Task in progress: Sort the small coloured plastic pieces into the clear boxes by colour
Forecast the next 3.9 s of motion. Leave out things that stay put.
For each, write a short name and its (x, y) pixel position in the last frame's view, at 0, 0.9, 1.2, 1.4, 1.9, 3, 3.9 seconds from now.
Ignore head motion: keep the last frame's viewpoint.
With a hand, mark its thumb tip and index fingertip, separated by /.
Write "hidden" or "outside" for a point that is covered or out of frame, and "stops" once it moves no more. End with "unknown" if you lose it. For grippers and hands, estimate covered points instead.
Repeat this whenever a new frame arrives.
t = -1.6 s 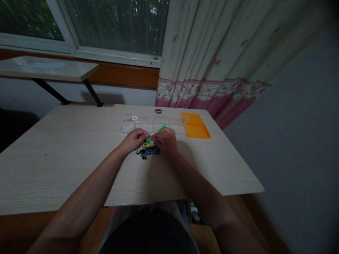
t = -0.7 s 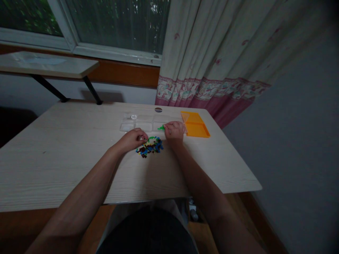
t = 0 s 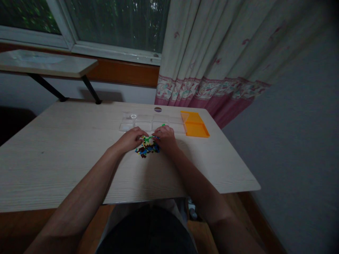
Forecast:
small green plastic piece: (153, 137) (163, 126) hidden hidden hidden hidden hidden
small green plastic piece: hidden hidden hidden (147, 140) (149, 133) (165, 126) hidden
left hand: (141, 140)/(148, 136) (144, 141)/(147, 138) (146, 141)/(147, 140) (146, 141)/(147, 140) (147, 136)/(146, 135) (144, 134)/(146, 135) (145, 138)/(146, 135)
right hand: (153, 138)/(152, 135) (165, 126)/(165, 126) (167, 125)/(167, 126) (166, 125)/(166, 127) (151, 136)/(149, 134) (166, 125)/(164, 125) (168, 125)/(166, 125)

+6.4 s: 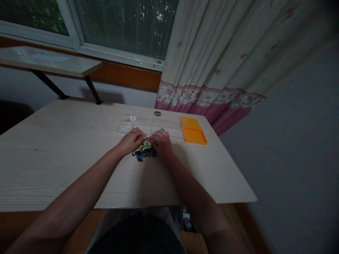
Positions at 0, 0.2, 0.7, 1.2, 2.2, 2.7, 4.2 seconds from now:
small green plastic piece: (147, 138) (153, 135) (164, 130) hidden hidden hidden hidden
small green plastic piece: hidden hidden hidden hidden (146, 143) (147, 134) hidden
left hand: (146, 137)/(145, 140) (143, 133)/(144, 135) (142, 137)/(142, 138) (140, 142)/(147, 141) (145, 143)/(145, 144) (146, 136)/(144, 138) (145, 140)/(145, 133)
right hand: (147, 140)/(148, 140) (154, 135)/(153, 135) (164, 130)/(164, 130) (164, 130)/(163, 130) (162, 130)/(161, 131) (148, 139)/(147, 134) (148, 139)/(147, 138)

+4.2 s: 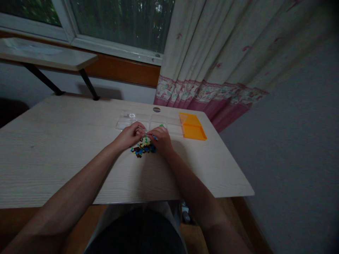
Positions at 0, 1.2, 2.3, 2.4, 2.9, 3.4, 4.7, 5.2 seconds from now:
small green plastic piece: hidden hidden (146, 139) (146, 140) (145, 135) (146, 132) hidden hidden
left hand: (144, 136)/(144, 130) (142, 136)/(144, 135) (146, 139)/(146, 139) (146, 138)/(146, 139) (146, 134)/(144, 135) (144, 131)/(143, 134) stops
right hand: (147, 135)/(146, 135) (164, 126)/(162, 127) (161, 126)/(160, 127) (161, 126)/(160, 127) (157, 128)/(156, 129) (146, 135)/(145, 133) (147, 135)/(146, 134) (164, 126)/(163, 127)

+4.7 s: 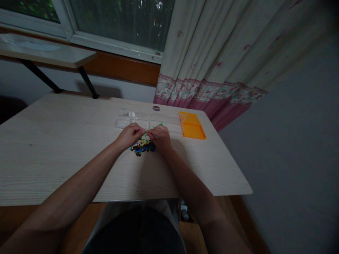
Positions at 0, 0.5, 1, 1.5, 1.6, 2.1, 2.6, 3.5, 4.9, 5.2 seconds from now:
small green plastic piece: hidden hidden hidden hidden hidden hidden hidden (144, 137) (145, 132) (159, 126)
left hand: (145, 131)/(145, 134) (144, 130)/(145, 132) (143, 137)/(145, 136) (144, 138)/(143, 138) (144, 138)/(143, 138) (144, 136)/(146, 135) (144, 138)/(146, 136) (144, 136)/(144, 136) (144, 130)/(143, 134) (143, 129)/(143, 132)
right hand: (147, 134)/(146, 133) (164, 124)/(163, 125) (163, 125)/(161, 126) (161, 125)/(160, 126) (160, 125)/(159, 127) (158, 126)/(156, 128) (157, 126)/(156, 128) (156, 127)/(155, 128) (146, 133)/(146, 134) (160, 125)/(159, 126)

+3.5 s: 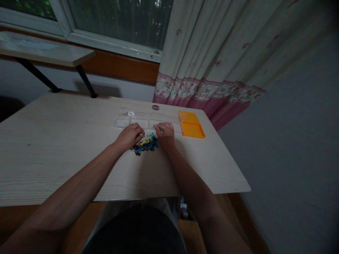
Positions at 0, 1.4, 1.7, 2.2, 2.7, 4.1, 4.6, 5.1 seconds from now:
small green plastic piece: (144, 136) (145, 131) (158, 125) hidden hidden hidden hidden hidden
small green plastic piece: hidden hidden hidden hidden hidden (144, 137) (145, 130) (145, 131)
left hand: (143, 136)/(144, 135) (144, 129)/(143, 134) (142, 129)/(143, 131) (144, 131)/(144, 133) (145, 139)/(148, 139) (145, 137)/(144, 137) (144, 130)/(142, 133) (144, 130)/(143, 134)
right hand: (156, 126)/(155, 127) (145, 133)/(145, 133) (160, 124)/(158, 125) (162, 124)/(160, 124) (161, 124)/(159, 124) (158, 125)/(156, 125) (149, 130)/(148, 130) (146, 133)/(145, 131)

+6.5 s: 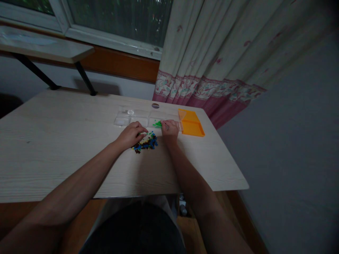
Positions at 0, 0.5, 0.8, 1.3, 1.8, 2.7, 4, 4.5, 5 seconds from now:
small green plastic piece: hidden hidden (145, 134) (143, 126) (144, 129) (163, 122) hidden hidden hidden
small green plastic piece: hidden hidden hidden hidden hidden hidden (150, 133) (150, 134) (161, 123)
left hand: (146, 135)/(149, 132) (145, 136)/(146, 134) (145, 135)/(144, 134) (142, 126)/(141, 129) (144, 127)/(142, 131) (141, 127)/(140, 130) (140, 130)/(144, 129) stops
right hand: (162, 121)/(161, 122) (161, 122)/(160, 123) (161, 122)/(160, 123) (151, 126)/(150, 126) (145, 131)/(145, 131) (164, 122)/(162, 121) (151, 134)/(150, 132) (151, 133)/(151, 134) (161, 122)/(159, 123)

